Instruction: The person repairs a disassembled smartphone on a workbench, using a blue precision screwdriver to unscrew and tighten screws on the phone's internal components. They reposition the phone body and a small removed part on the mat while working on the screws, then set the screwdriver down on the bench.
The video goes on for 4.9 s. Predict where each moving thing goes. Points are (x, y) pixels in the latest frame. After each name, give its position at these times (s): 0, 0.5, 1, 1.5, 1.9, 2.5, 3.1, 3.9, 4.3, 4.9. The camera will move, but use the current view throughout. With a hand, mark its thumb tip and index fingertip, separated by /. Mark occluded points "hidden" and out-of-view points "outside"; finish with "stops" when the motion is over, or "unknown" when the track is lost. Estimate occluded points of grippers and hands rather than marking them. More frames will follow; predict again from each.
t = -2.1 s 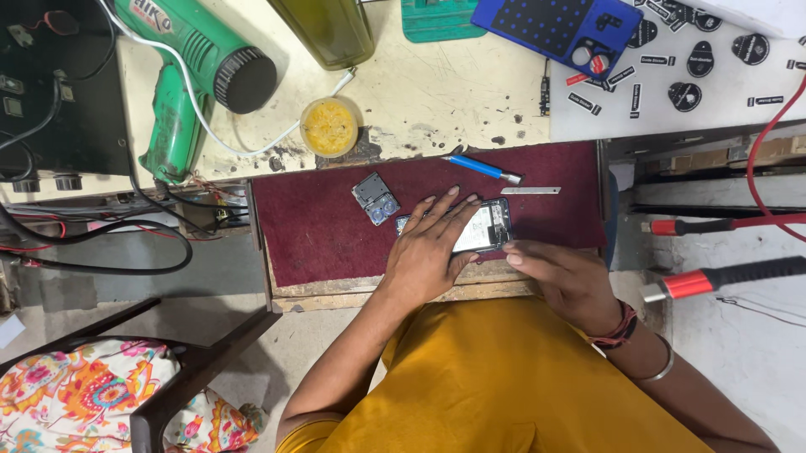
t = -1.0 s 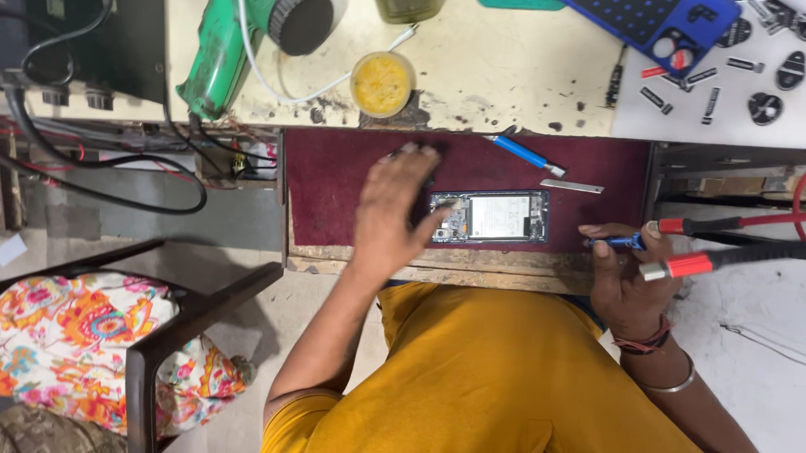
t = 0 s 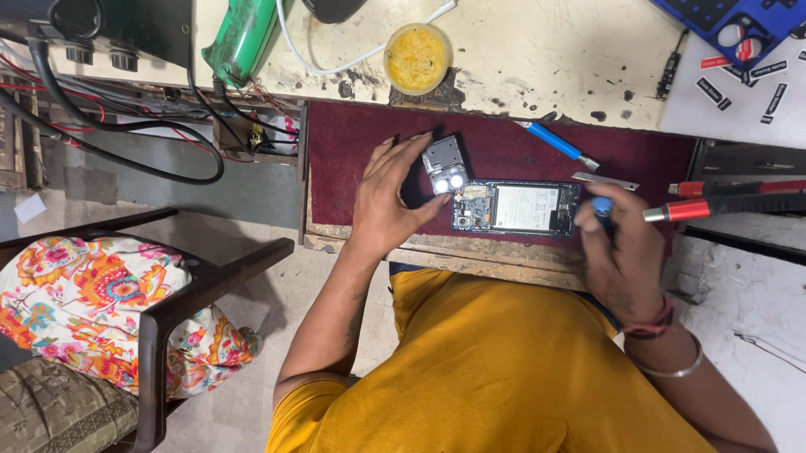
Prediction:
blue precision screwdriver: (602, 210) (513, 183) (502, 185) (497, 187) (501, 186) (495, 188) (481, 196) (484, 196) (503, 190) (492, 219)
small dark phone motherboard cover: (445, 165) (448, 162) (445, 162) (444, 162) (444, 162) (444, 161) (441, 163) (442, 165) (447, 170) (459, 206)
left hand: (446, 199)/(427, 135) (451, 196)/(431, 134) (448, 193)/(428, 133) (449, 194)/(427, 133) (449, 194)/(427, 132) (448, 194)/(426, 133) (447, 194)/(426, 133) (446, 193)/(427, 135) (448, 203)/(431, 139) (457, 237)/(456, 167)
right hand: (587, 213)/(597, 185) (498, 179)/(498, 146) (488, 178)/(487, 143) (491, 188)/(485, 147) (490, 180)/(487, 146) (491, 190)/(484, 148) (481, 197)/(470, 152) (484, 197)/(469, 153) (476, 188)/(485, 151) (465, 238)/(464, 180)

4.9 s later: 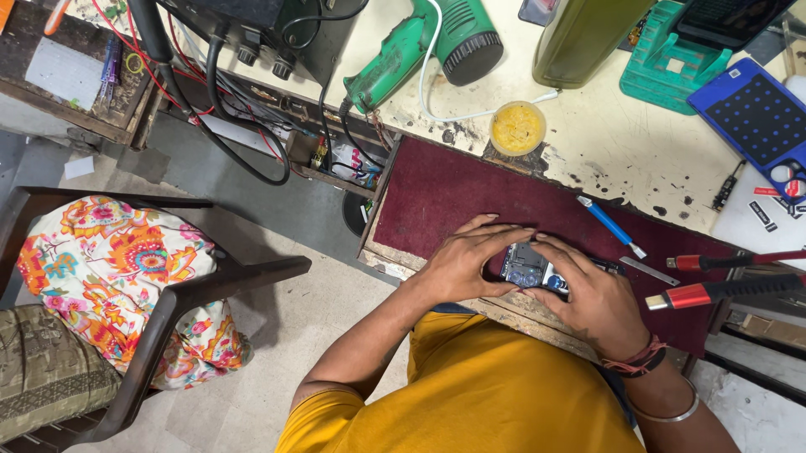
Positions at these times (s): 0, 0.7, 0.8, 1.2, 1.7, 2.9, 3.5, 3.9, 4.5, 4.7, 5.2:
blue precision screwdriver: (557, 283) (556, 285) (552, 286) (544, 291) (538, 293) (532, 297) stops
left hand: (514, 292)/(531, 229) (495, 288)/(503, 223) (496, 289)/(506, 225) (500, 281)/(512, 237) (501, 279)/(511, 245) (502, 278)/(512, 240) (502, 278)/(511, 239) (502, 277)/(513, 238) (500, 276)/(512, 246) (498, 274)/(515, 243) (491, 273)/(515, 243)
right hand: (526, 295)/(537, 242) (528, 294)/(538, 245) (527, 294)/(533, 247) (520, 294)/(523, 261) (531, 300)/(518, 265) (534, 301)/(509, 267) (537, 300)/(508, 265) (537, 299)/(509, 264) (542, 296)/(511, 261) stops

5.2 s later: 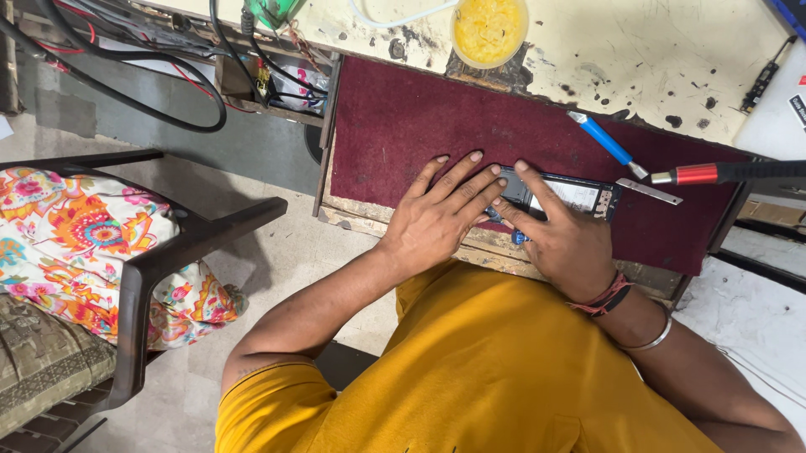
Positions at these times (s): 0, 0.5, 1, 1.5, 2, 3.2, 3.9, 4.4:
blue precision screwdriver: (519, 238) (516, 238) (512, 241) (517, 237) (524, 239) (529, 241) (543, 249) (580, 246)
opened smartphone body: (550, 200) (551, 200) (551, 202) (553, 199) (553, 200) (548, 212) stops
left hand: (473, 216)/(498, 180) (475, 214)/(499, 180) (473, 210)/(500, 181) (486, 216)/(500, 181) (486, 217)/(507, 187) (485, 230)/(506, 206) stops
right hand: (534, 231)/(498, 202) (532, 232)/(494, 205) (528, 226)/(502, 209) (531, 225)/(497, 204) (512, 226)/(523, 177) (525, 244)/(520, 190) (511, 247)/(529, 209) (582, 245)/(567, 236)

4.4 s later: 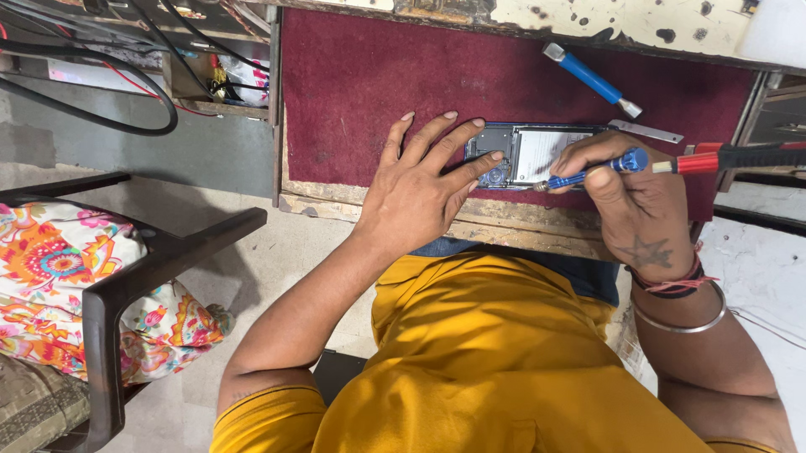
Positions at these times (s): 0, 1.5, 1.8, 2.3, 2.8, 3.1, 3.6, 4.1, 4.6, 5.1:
blue precision screwdriver: (588, 174) (573, 181) (575, 180) (574, 181) (582, 182) (579, 183) (582, 180) (578, 179) stops
left hand: (473, 188)/(496, 157) (480, 197)/(493, 157) (480, 200)/(491, 160) (480, 196)/(492, 158) (484, 203)/(496, 163) (484, 201)/(496, 163) (481, 197)/(494, 160) stops
right hand: (591, 170)/(570, 167) (559, 178)/(576, 170) (560, 180)/(575, 177) (555, 177)/(571, 175) (566, 180)/(580, 175) (563, 177)/(577, 175) (567, 176)/(580, 174) (563, 175)/(578, 169) stops

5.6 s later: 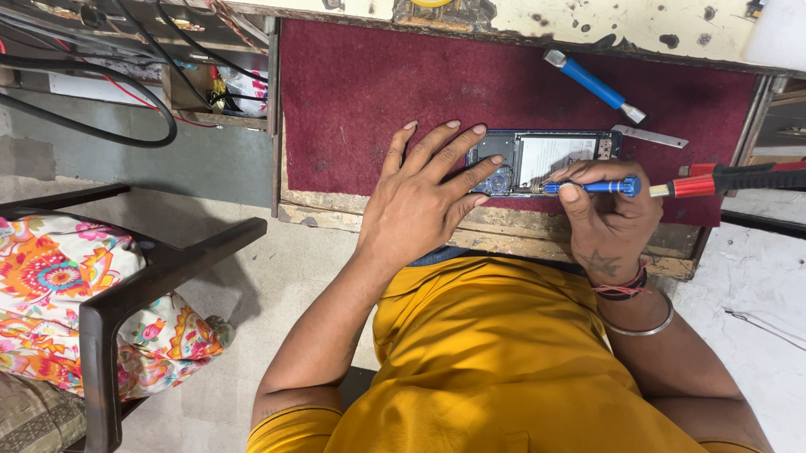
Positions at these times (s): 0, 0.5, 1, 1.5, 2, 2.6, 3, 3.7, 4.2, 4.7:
blue precision screwdriver: (582, 187) (575, 195) (533, 191) (550, 195) (531, 188) (529, 182) (538, 191) (538, 186) (532, 186) (530, 185)
left hand: (484, 202)/(499, 161) (484, 203)/(499, 162) (484, 200)/(499, 161) (489, 197)/(498, 156) (484, 191)/(499, 153) (485, 189)/(498, 153) (484, 188)/(495, 154) (486, 190)/(495, 155) (485, 189)/(495, 153) (488, 188)/(493, 134)
right hand: (565, 187)/(583, 180) (553, 193)/(572, 187) (519, 204)/(536, 166) (531, 197)/(537, 158) (540, 194)/(527, 179) (535, 192)/(537, 170) (528, 190)/(533, 171) (528, 194)/(536, 167) (532, 185)/(531, 170) (540, 193)/(535, 179)

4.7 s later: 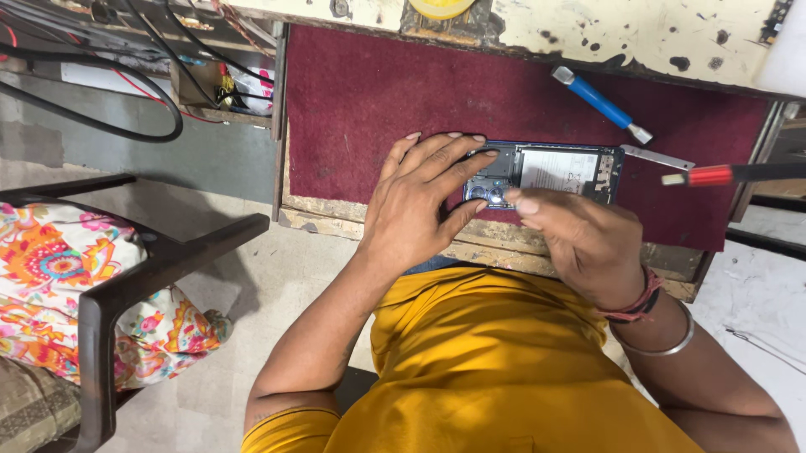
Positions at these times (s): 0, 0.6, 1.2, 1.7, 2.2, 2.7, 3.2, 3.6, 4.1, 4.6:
blue precision screwdriver: (524, 209) (578, 166) (573, 141) (566, 141) (549, 141) (536, 141) (548, 137) (541, 143) (543, 149) (546, 138)
left hand: (483, 207)/(490, 154) (485, 208)/(483, 138) (485, 208)/(488, 157) (486, 207)/(489, 156) (485, 207)/(488, 156) (483, 204)/(487, 156) (484, 203)/(488, 153) (485, 207)/(489, 157) stops
right hand: (534, 217)/(529, 204) (559, 182)/(609, 142) (552, 149)/(605, 103) (544, 150)/(585, 109) (538, 146)/(556, 113) (520, 154)/(533, 107) (530, 146)/(548, 104) (536, 160)/(539, 117) (532, 163)/(544, 115) (537, 152)/(544, 104)

